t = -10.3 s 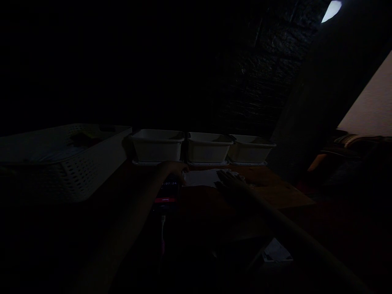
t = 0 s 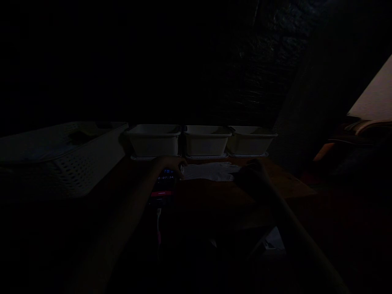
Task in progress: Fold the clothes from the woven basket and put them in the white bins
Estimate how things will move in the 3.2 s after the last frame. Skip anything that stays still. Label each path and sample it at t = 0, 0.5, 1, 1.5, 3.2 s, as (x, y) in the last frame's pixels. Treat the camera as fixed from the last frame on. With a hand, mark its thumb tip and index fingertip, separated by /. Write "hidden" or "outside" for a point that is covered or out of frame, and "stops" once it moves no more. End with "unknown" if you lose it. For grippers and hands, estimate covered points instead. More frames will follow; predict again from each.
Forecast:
right hand: (247, 165)/(247, 163) (247, 169)/(250, 165) (232, 174)/(234, 177) (233, 174)/(231, 176) (235, 174)/(231, 173)

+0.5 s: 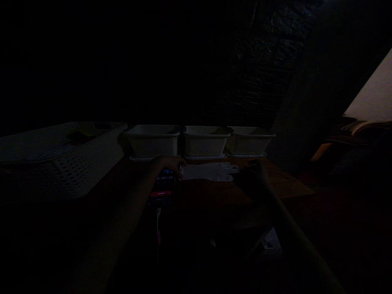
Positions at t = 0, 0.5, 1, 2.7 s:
right hand: (246, 169)/(249, 165) (231, 174)/(233, 177) (232, 174)/(230, 176) (234, 174)/(230, 173)

